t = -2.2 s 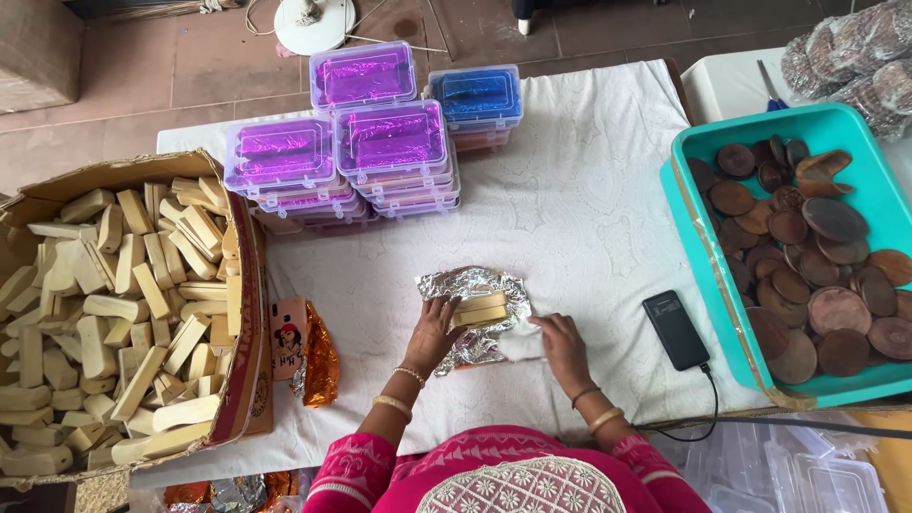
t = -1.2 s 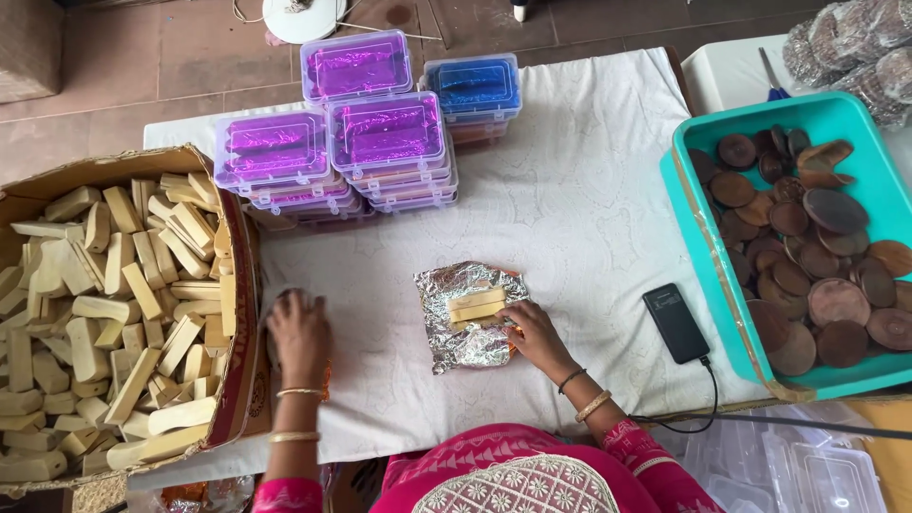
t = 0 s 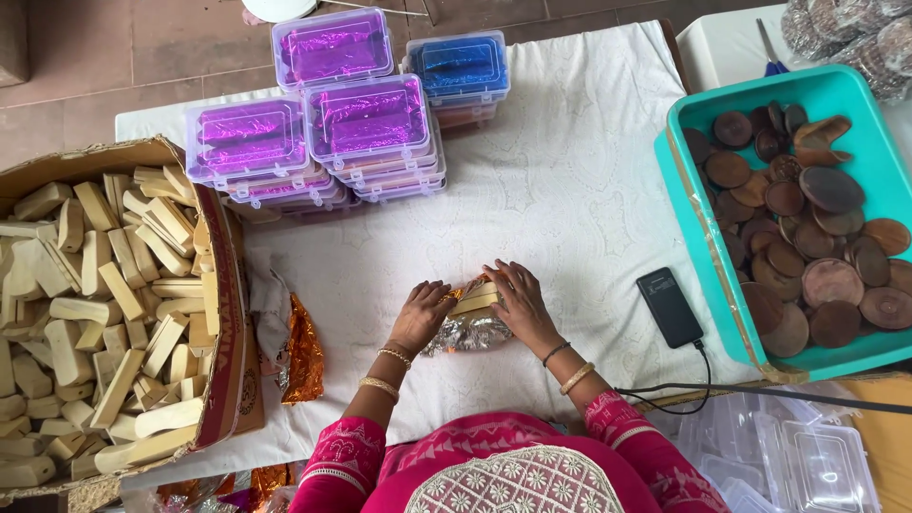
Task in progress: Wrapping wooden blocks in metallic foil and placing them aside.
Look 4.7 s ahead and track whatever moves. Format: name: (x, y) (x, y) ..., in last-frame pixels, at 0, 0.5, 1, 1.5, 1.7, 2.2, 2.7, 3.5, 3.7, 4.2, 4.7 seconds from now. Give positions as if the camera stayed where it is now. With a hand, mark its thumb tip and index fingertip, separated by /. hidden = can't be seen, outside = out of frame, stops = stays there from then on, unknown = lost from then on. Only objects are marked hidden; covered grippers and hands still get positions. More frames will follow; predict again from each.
orange and silver foil sheet: (469, 316) (473, 316) (470, 317) (472, 317) (474, 320) (477, 322) (476, 326) (481, 327) (481, 328) (484, 328) (477, 322)
left hand: (447, 307)/(455, 296) (452, 313)/(453, 300) (449, 317)/(456, 306) (450, 321)/(455, 313) (460, 305)/(455, 295) (470, 315)/(454, 291) (470, 319)/(457, 295) (471, 331)/(462, 294) (468, 330)/(464, 297) (464, 327)/(465, 298) (465, 317)/(460, 285)
right hand: (489, 307)/(486, 265) (501, 298)/(497, 287) (497, 312)/(494, 289) (499, 309)/(490, 301) (498, 309)/(491, 303) (500, 312)/(493, 301) (483, 316)/(475, 280) (493, 322)/(481, 292) (496, 322)/(481, 294) (506, 327)/(498, 291) (491, 309)/(482, 288)

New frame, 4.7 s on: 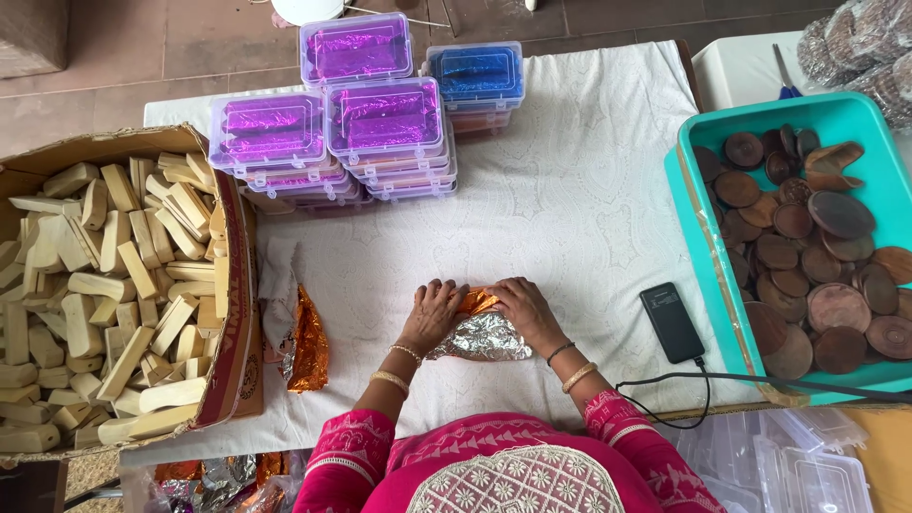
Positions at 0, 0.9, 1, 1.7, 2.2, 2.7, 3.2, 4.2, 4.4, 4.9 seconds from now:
orange and silver foil sheet: (480, 323) (480, 320) (479, 320) (480, 320) (481, 321) (478, 313) (474, 302) (467, 296) stops
left hand: (468, 317)/(465, 286) (462, 324)/(474, 307) (462, 324)/(475, 308) (461, 327)/(471, 317) (459, 325)/(470, 316) (458, 327)/(471, 315) (474, 335)/(469, 316) (447, 292)/(450, 289) (443, 286)/(445, 286) (440, 283)/(438, 276)
right hand: (495, 311)/(487, 290) (500, 311)/(500, 304) (500, 310)/(501, 305) (511, 312)/(512, 309) (507, 286)/(515, 279) (490, 353)/(491, 325) (498, 320)/(500, 313) (485, 284)/(492, 283) (487, 284)/(491, 279) (493, 279)/(498, 267)

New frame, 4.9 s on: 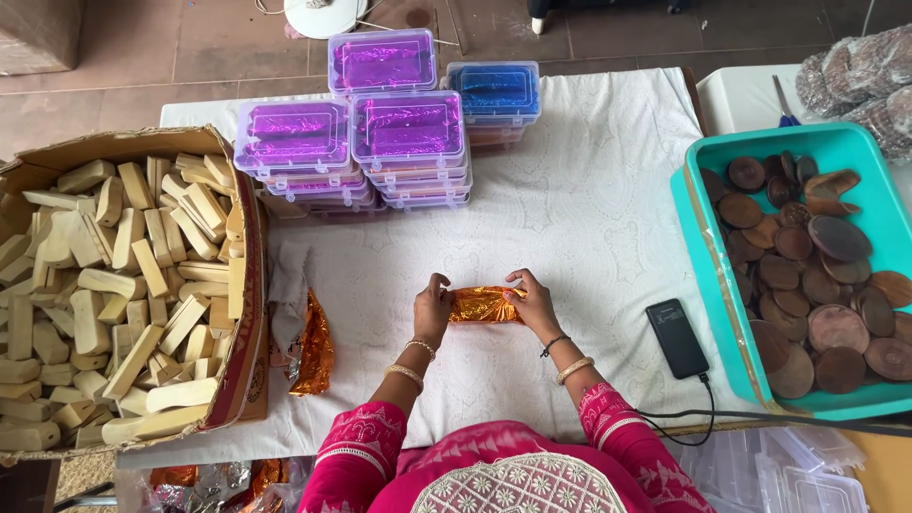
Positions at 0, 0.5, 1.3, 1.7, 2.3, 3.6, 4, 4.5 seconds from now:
left hand: (452, 293)/(450, 286) (478, 318)/(493, 298) (487, 322)/(491, 293) (487, 323)/(488, 294) (479, 327)/(477, 295) (477, 317)/(468, 288) stops
right hand: (505, 291)/(510, 280) (503, 291)/(509, 282) (532, 286)/(535, 281) (498, 327)/(496, 291) (501, 324)/(502, 292) (511, 293)/(509, 285) (510, 285)/(508, 285) (505, 286)/(503, 277)

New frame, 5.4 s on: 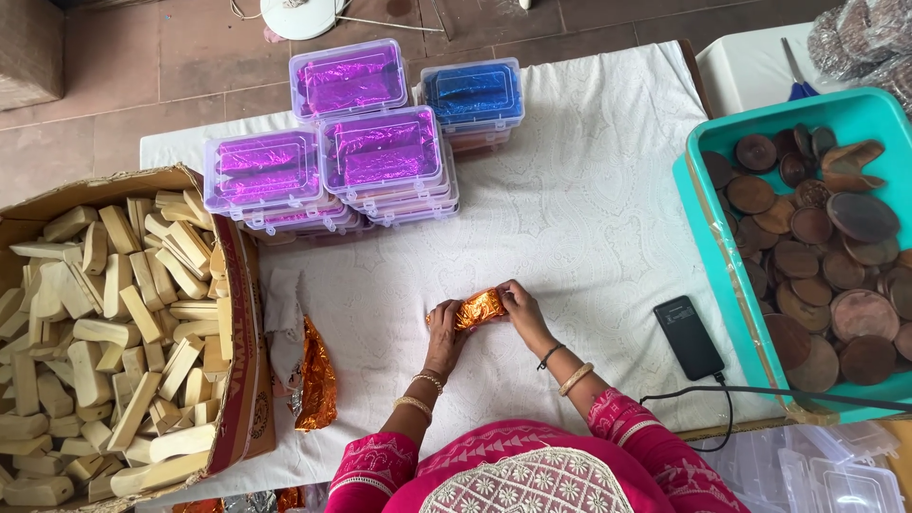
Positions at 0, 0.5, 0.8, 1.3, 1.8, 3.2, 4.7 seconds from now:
orange and silver foil sheet: (477, 308) (475, 308) (474, 311) (478, 313) (476, 320) (481, 324) (478, 341)
left hand: (474, 329)/(461, 300) (474, 330)/(461, 301) (475, 330)/(463, 300) (470, 327)/(451, 298) (490, 341)/(490, 306) (463, 350)/(461, 310) (463, 360)/(463, 338)
right hand: (501, 292)/(493, 293) (500, 289)/(496, 293) (477, 302)/(489, 292) (491, 308)/(496, 302) (496, 320)/(498, 302) (497, 338)/(488, 307) (498, 352)/(496, 334)

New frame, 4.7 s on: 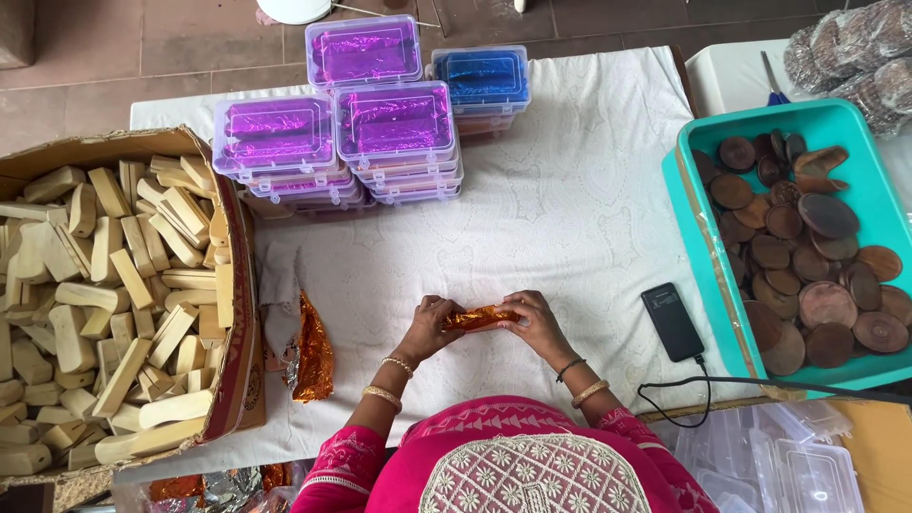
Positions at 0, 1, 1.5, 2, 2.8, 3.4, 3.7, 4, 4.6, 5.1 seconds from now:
orange and silver foil sheet: (479, 318) (489, 321) (485, 306) (478, 312) (463, 301) (468, 295) (468, 293) (470, 291) (470, 290) (484, 289)
left hand: (464, 336)/(464, 314) (479, 329)/(483, 303) (475, 304)/(478, 283) (467, 312)/(483, 297) (465, 322)/(468, 306) (450, 299)/(453, 287) (443, 291)/(445, 285) (440, 298)/(446, 286) (481, 306)/(484, 280) (483, 309)/(484, 278)
right hand: (498, 329)/(496, 312) (507, 350)/(508, 344) (505, 348)/(504, 342) (502, 336)/(500, 326) (494, 298)/(496, 295) (494, 284)/(492, 282) (492, 279)/(493, 280) (490, 280)/(494, 278) (489, 278)/(498, 272) (529, 254)/(532, 247)

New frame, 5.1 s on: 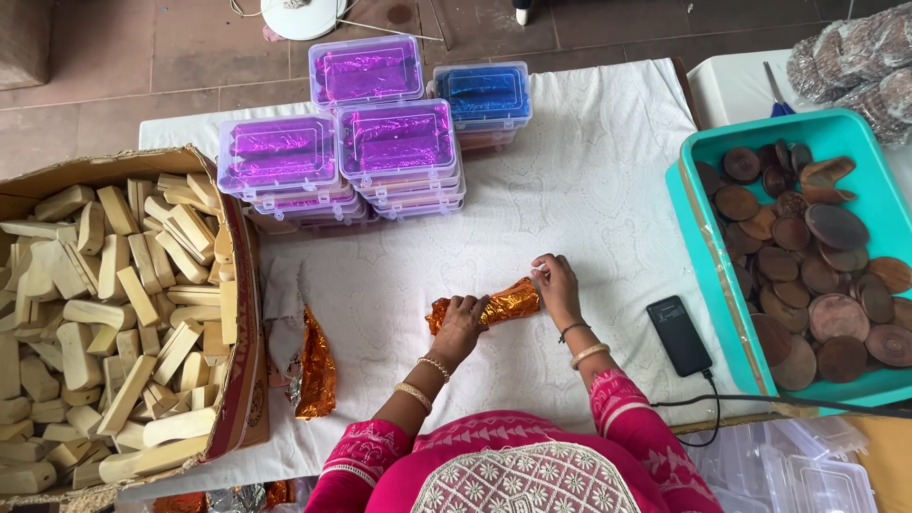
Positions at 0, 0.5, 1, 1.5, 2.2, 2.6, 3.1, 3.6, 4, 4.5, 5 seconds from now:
orange and silver foil sheet: (486, 306) (477, 311) (477, 312) (476, 311) (474, 309) (475, 309) (475, 309) (474, 310) (472, 310) (468, 312) (465, 316)
left hand: (485, 327)/(487, 295) (485, 329)/(482, 298) (480, 332)/(477, 302) (482, 329)/(476, 298) (480, 327)/(472, 295) (481, 326)/(472, 296) (482, 327)/(474, 296) (482, 327)/(474, 297) (481, 327)/(472, 298) (481, 330)/(468, 296) (450, 336)/(442, 311)
right hand: (532, 271)/(534, 264) (502, 327)/(492, 293) (518, 315)/(500, 293) (514, 304)/(502, 284) (499, 300)/(506, 286) (504, 302)/(507, 288) (498, 307)/(507, 284) (512, 304)/(507, 287) (517, 306)/(515, 283) (486, 317)/(476, 291) (481, 320)/(476, 294)

